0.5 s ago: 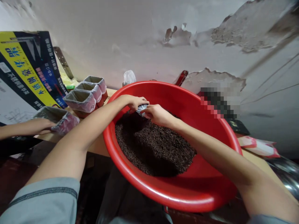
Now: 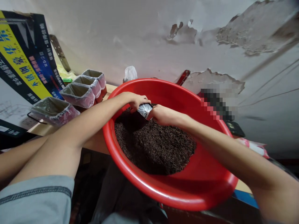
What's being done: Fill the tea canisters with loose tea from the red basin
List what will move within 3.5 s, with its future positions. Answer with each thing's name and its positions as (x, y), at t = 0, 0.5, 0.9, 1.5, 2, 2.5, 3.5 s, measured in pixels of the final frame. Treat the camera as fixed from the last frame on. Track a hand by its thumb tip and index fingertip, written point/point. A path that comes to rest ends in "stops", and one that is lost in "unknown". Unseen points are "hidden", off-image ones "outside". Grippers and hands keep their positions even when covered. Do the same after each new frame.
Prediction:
black canister lid with gold print: hidden hidden hidden hidden (99, 102) (143, 110) (149, 111)
left hand: (132, 112)/(150, 104) (133, 116)/(149, 104) (137, 117)/(145, 101) (104, 117)/(103, 117) (95, 107)/(95, 107) (146, 103)/(148, 100) (149, 110)/(147, 102)
right hand: (156, 119)/(147, 122) (143, 119)/(147, 118) (151, 120)/(151, 122) (151, 123)/(152, 123) (151, 123)/(151, 122) (153, 121)/(153, 123) (145, 126)/(151, 106)

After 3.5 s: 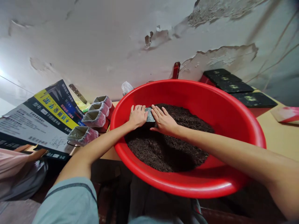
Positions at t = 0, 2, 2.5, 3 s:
red tea canister with plastic liner: (149, 124) hidden hidden (294, 127)
black canister lid with gold print: (149, 114) hidden hidden outside

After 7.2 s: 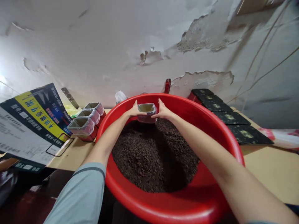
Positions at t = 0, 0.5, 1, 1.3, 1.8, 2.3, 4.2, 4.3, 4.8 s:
left hand: (147, 115)/(136, 99) (144, 128)/(143, 119) (143, 136)/(135, 134) (141, 140)/(138, 131) (148, 120)/(143, 104) unknown
right hand: (151, 117)/(159, 100) (148, 126)/(149, 113) (154, 130)/(157, 135) (153, 136)/(156, 133) (154, 123)/(154, 122) (142, 107)/(143, 105) unknown

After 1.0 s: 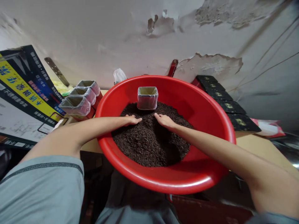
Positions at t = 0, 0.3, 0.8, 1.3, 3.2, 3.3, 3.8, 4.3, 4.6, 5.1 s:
red tea canister with plastic liner: (147, 99) (147, 99) (149, 100) hidden (148, 94) (148, 94) (149, 101) (152, 104) stops
left hand: (142, 118)/(133, 117) (140, 123)/(136, 114) (149, 103)/(144, 86) unknown
right hand: (153, 113)/(156, 118) (152, 119)/(155, 116) (156, 106)/(155, 105) (145, 87)/(146, 85) unknown

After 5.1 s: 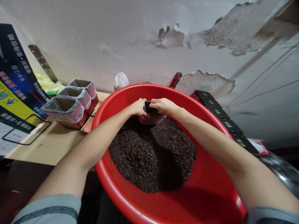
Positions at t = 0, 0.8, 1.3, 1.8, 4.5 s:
right hand: (153, 109)/(149, 108) (140, 171)/(135, 149) (148, 154)/(141, 146) (157, 111)/(154, 104) (153, 117)/(148, 118)

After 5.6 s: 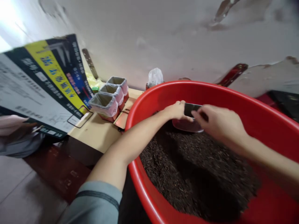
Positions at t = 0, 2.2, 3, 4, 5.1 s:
red tea canister with plastic liner: (188, 119) (191, 121) (191, 122) (194, 117) (194, 118)

